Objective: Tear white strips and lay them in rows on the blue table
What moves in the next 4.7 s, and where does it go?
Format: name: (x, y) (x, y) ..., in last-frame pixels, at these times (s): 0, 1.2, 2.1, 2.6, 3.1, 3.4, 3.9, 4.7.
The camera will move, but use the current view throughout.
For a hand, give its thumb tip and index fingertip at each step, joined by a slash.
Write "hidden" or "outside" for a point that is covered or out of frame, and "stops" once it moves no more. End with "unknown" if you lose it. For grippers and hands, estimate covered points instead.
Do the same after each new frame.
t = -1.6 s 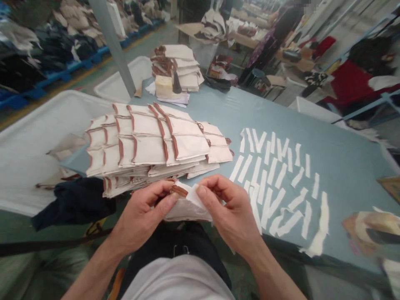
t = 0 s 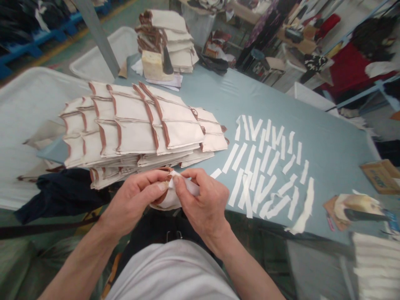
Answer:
cream fabric pouch with brown lining: (171, 193) (172, 203) (181, 213) (185, 212) (185, 214) (185, 212) (179, 213) (181, 216)
left hand: (170, 185)/(175, 185) (169, 184)/(171, 193) (174, 200)/(177, 204) (172, 193)/(173, 196) (179, 197)/(171, 210) (173, 195)/(175, 205) (166, 193)/(174, 194) (165, 212)/(189, 201)
right hand: (180, 173)/(181, 178) (170, 175)/(185, 188) (169, 200)/(193, 194) (172, 203)/(189, 195) (177, 205)/(189, 200) (178, 202)/(187, 198) (176, 196)/(183, 197) (182, 205)/(178, 206)

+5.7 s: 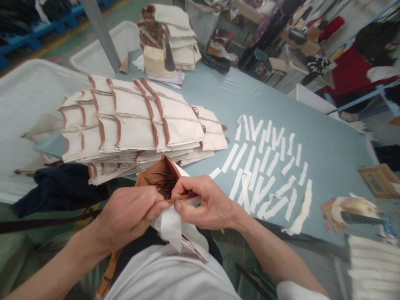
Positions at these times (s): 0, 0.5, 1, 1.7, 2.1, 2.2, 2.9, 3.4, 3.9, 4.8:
cream fabric pouch with brown lining: (173, 212) (173, 214) (179, 234) (169, 252) (174, 252) (175, 246) (162, 274) (170, 282) (152, 289) (154, 297)
left hand: (159, 204)/(158, 214) (170, 194)/(147, 216) (162, 190)/(148, 210) (157, 267)/(138, 298) (181, 254)/(158, 289) (189, 253)/(162, 279) (185, 295)/(138, 279) (120, 243)/(121, 247) (111, 260)/(99, 284) (137, 256)/(139, 267)
right hand: (181, 206)/(182, 208) (173, 203)/(176, 207) (168, 202)/(176, 209) (163, 279)/(191, 240) (200, 274)/(188, 235) (211, 275)/(183, 236) (156, 281)/(178, 260) (192, 264)/(202, 249) (146, 283)/(165, 242) (139, 294)/(163, 264)

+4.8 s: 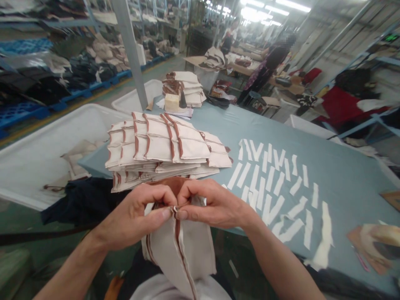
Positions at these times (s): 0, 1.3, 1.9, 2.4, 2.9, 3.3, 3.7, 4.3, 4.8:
cream fabric pouch with brown lining: (179, 233) (185, 242) (178, 235) (183, 229) (184, 222) stops
left hand: (168, 209)/(167, 221) (169, 213)/(167, 228) (163, 206)/(161, 218) (164, 199)/(168, 208) unknown
right hand: (173, 219)/(184, 213) (182, 213)/(183, 216) (178, 207)/(179, 213) (180, 203)/(181, 206) (181, 210)/(182, 211) (179, 203)/(181, 205) (187, 205)/(184, 210) (182, 206)/(188, 209) (190, 219)/(185, 222)

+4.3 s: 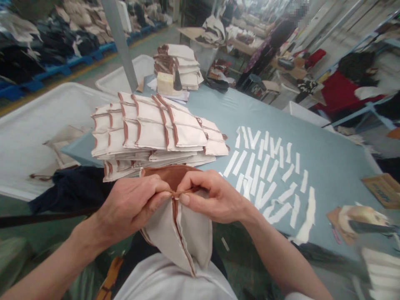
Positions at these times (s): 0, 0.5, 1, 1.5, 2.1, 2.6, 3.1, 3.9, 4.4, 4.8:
cream fabric pouch with brown lining: (177, 220) (179, 219) (175, 236) (176, 220) (178, 199) (170, 192) (164, 197) (157, 202) stops
left hand: (165, 193)/(167, 199) (175, 207)/(157, 224) (181, 215)/(152, 237) (179, 188)/(170, 204) (171, 169)/(160, 187) (153, 164)/(158, 183) (155, 177)/(163, 183) (151, 188)/(159, 198) (144, 188)/(150, 194) unknown
right hand: (178, 200)/(184, 203) (187, 214)/(181, 217) (173, 218)/(194, 213) (185, 183)/(196, 190) (171, 172)/(195, 183) (186, 151)/(201, 162) (177, 155)/(192, 166) (158, 187)/(168, 189) (160, 189)/(165, 191) (159, 193)/(163, 193)

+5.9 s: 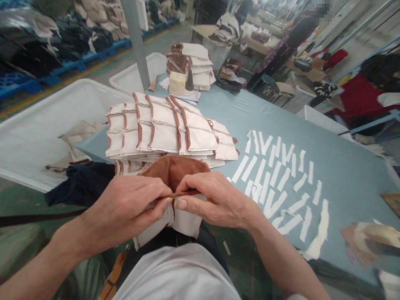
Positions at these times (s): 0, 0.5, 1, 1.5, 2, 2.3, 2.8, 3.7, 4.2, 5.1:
cream fabric pouch with brown lining: (172, 207) (178, 207) (172, 201) (179, 207) (180, 209) (181, 215) (178, 224) (188, 220) (181, 227) (191, 241)
left hand: (167, 195)/(165, 204) (180, 190)/(159, 201) unknown
right hand: (174, 199)/(181, 203) (181, 188)/(190, 198) (200, 162)/(204, 173) (189, 159)/(188, 168) (187, 167)/(188, 169) (176, 187)/(188, 180) (177, 195)/(188, 195) (172, 191)/(185, 183) (181, 233)/(193, 231) (180, 267)/(183, 213)

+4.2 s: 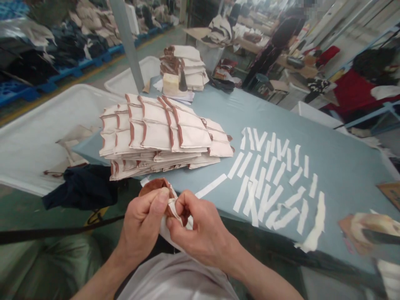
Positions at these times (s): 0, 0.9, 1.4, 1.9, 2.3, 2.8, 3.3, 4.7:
cream fabric pouch with brown lining: (168, 215) (177, 227) (178, 222) (180, 216) (179, 211) (177, 213) (178, 212) (173, 204)
left hand: (167, 192)/(162, 220) (175, 216)/(178, 232) unknown
right hand: (168, 221)/(180, 219) (162, 248)/(168, 202) (164, 239)/(184, 217) (176, 215)/(186, 217) (179, 204)/(186, 206) (176, 201)/(179, 206) (176, 204)/(179, 206) (178, 202)/(181, 208)

